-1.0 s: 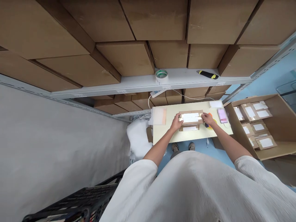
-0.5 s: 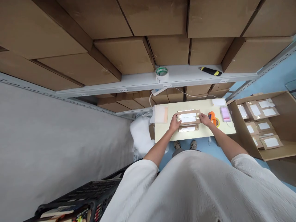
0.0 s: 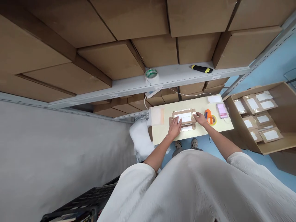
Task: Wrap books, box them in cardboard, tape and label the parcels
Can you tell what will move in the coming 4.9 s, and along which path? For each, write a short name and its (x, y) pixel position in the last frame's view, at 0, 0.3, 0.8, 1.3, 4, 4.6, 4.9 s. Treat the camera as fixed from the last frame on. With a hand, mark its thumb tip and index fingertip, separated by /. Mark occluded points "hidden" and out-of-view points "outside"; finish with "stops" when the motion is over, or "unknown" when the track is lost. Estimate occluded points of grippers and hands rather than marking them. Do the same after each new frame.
orange and blue tape dispenser: (210, 117) (208, 116) (209, 116) (209, 111) (190, 111) stops
right hand: (194, 114)/(195, 113) (207, 116)/(207, 117) (204, 120)/(206, 120) (211, 115)/(211, 116) (197, 116)/(195, 111) stops

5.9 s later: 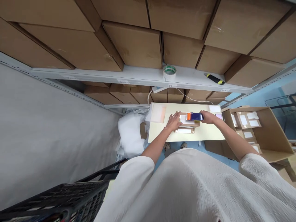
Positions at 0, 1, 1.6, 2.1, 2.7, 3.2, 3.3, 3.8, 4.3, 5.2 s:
orange and blue tape dispenser: (194, 117) (216, 120) (209, 121) (204, 119) (207, 119) (207, 120) (207, 120) (210, 119) (209, 121) (211, 124)
right hand: (201, 121)/(199, 117) (222, 125)/(219, 120) (214, 125)/(211, 121) (207, 123)/(204, 119) (204, 124)/(203, 119) (202, 123)/(201, 118) (202, 123)/(202, 118) (210, 118)/(211, 121) (208, 125)/(209, 123) (196, 118)/(201, 114)

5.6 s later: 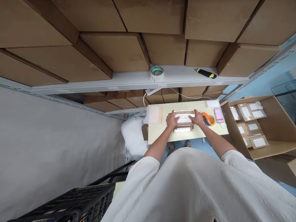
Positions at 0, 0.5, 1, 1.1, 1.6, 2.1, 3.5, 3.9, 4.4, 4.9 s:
left hand: (179, 116)/(174, 111) (172, 111)/(172, 105) (173, 118)/(171, 116) (174, 121)/(171, 119) (174, 116)/(169, 113) (169, 117)/(170, 117) (175, 128)/(174, 116) (164, 119)/(165, 114) (150, 117)/(145, 115) (153, 119)/(152, 117)
right hand: (189, 116)/(194, 110) (195, 109)/(196, 105) (195, 118)/(196, 115) (194, 120)/(195, 118) (194, 117)/(196, 113) (200, 115)/(195, 114) (190, 125)/(187, 108) (189, 124)/(187, 109) stops

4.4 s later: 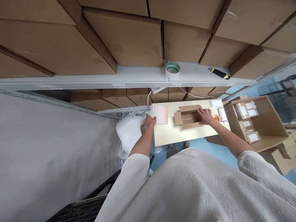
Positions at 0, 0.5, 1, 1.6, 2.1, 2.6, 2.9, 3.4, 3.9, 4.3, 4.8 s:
book wrapped in white foam: (160, 114) (161, 115) (163, 111) (191, 109) (194, 116) (194, 116) (194, 116) (194, 116) hidden hidden hidden
left hand: (156, 117)/(149, 115) (159, 119)/(157, 117) (157, 117)/(157, 115) (183, 112)/(182, 110) (181, 110)/(182, 106) (175, 118)/(173, 112) (181, 130)/(183, 116) (185, 131)/(185, 118) (184, 121)/(185, 114) (188, 123)/(190, 117) (187, 125)/(189, 117)
right hand: (199, 124)/(196, 109) (198, 124)/(196, 109) (198, 123)/(195, 109) (202, 118)/(201, 106) (207, 115)/(203, 108) (205, 112)/(204, 110) (201, 114)/(201, 109) (202, 112)/(200, 105) (201, 115)/(200, 111) (208, 114)/(207, 111) (209, 120)/(211, 120)

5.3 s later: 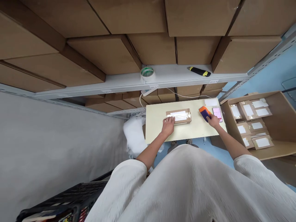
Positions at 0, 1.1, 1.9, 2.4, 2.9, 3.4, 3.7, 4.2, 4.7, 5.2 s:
orange and blue tape dispenser: (206, 113) (183, 110) (186, 113) (177, 114) stops
left hand: (172, 125)/(176, 117) (171, 124)/(175, 118) (180, 112)/(175, 109) (170, 115)/(165, 111) (161, 116)/(155, 114) (160, 117)/(155, 114) (161, 118)/(157, 115) (165, 119)/(162, 116) (166, 118)/(165, 117) (171, 120)/(169, 110)
right hand: (206, 116)/(207, 116) (187, 117)/(191, 111) (192, 118)/(193, 111) (186, 119)/(185, 113) (187, 117)/(185, 112) (188, 116)/(186, 111) (188, 116)/(185, 111) (187, 115)/(184, 110) stops

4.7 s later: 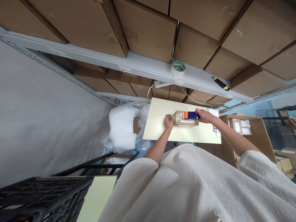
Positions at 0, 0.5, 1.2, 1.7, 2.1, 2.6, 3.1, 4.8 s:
orange and blue tape dispenser: (191, 115) (192, 115) (197, 116) (214, 120) (209, 121) (201, 120) hidden (218, 107)
left hand: (173, 117)/(172, 116) (180, 121)/(180, 110) stops
right hand: (198, 120)/(196, 115) (197, 120)/(194, 114) (204, 120)/(202, 117) (220, 124)/(217, 121) (215, 125)/(212, 121) (207, 124)/(204, 119) unknown

